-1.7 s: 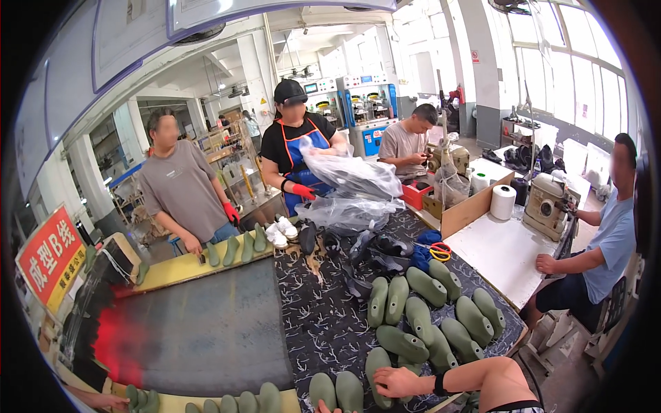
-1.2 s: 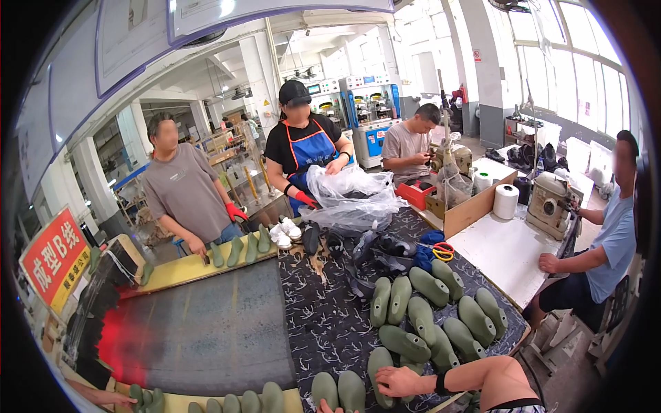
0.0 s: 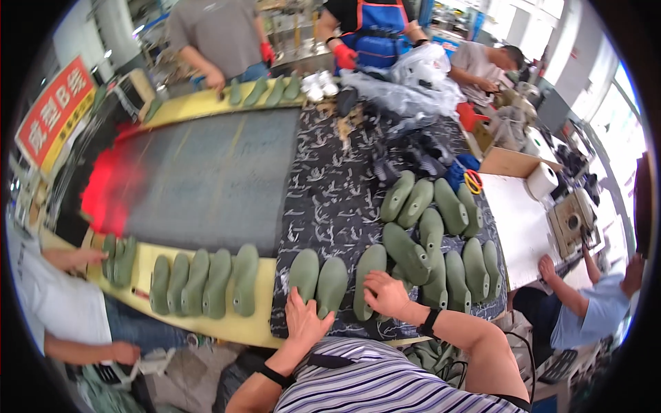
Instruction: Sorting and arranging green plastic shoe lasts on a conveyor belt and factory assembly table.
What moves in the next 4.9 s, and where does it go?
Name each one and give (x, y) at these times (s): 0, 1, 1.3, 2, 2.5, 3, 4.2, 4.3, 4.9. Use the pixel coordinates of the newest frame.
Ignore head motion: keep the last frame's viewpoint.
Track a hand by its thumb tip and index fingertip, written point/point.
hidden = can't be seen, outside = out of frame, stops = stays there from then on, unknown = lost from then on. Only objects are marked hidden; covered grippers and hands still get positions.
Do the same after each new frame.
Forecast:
pair of green shoe lasts: (317, 281) (322, 300) (287, 351) hidden hidden hidden hidden hidden hidden
pair of green shoe lasts: (379, 276) (379, 276) (379, 276) (379, 276) (379, 276) (379, 276) (378, 283) (378, 282) (325, 308)
green plastic shoe last: (406, 253) (406, 253) (406, 253) (406, 253) (406, 253) (406, 253) (396, 255) (396, 255) (387, 260)
green plastic shoe last: (431, 232) (431, 232) (431, 232) (431, 232) (431, 232) (431, 232) (431, 232) (431, 232) (420, 241)
left hand: (329, 313)/(310, 305) (328, 318)/(315, 318) (291, 374)/(294, 369) unknown
right hand: (368, 292)/(368, 287) (373, 325)/(360, 314) (374, 311)/(362, 299) (382, 307)/(368, 306) (367, 319)/(356, 316) (362, 318)/(353, 311) (395, 250)/(401, 246) (394, 250)/(401, 247) (384, 264)/(394, 256)

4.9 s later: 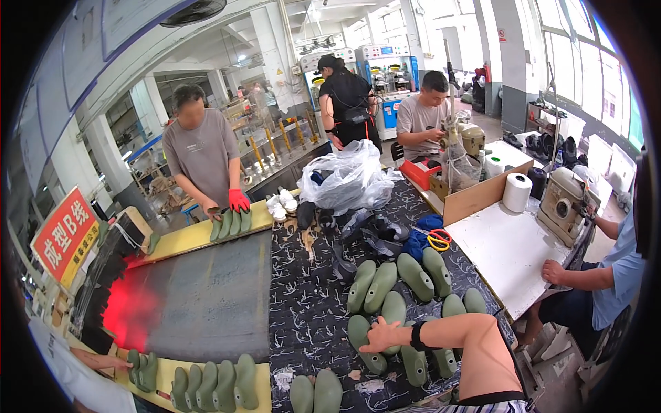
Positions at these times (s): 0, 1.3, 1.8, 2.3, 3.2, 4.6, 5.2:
green plastic shoe last: (393, 319) (385, 338) stops
right hand: (362, 348)/(376, 338) (355, 354)/(362, 335) (357, 352)/(363, 334) (358, 351)/(364, 334) (360, 350)/(366, 334) (364, 349)/(367, 340) (358, 352)/(364, 334)

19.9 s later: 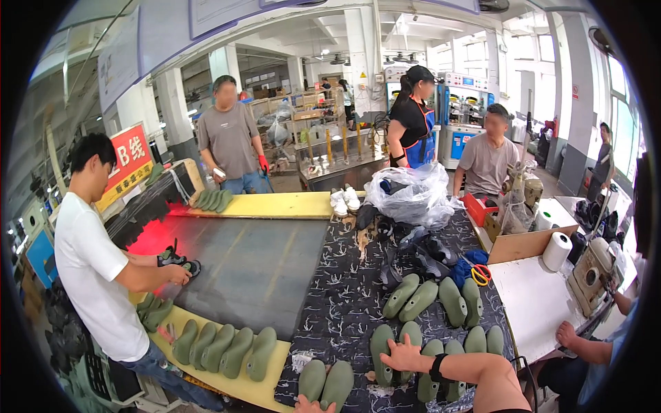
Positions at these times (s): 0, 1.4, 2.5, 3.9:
left hand: (337, 403)/(320, 406) (322, 401)/(311, 398) (327, 396)/(310, 403) (319, 389)/(296, 388)

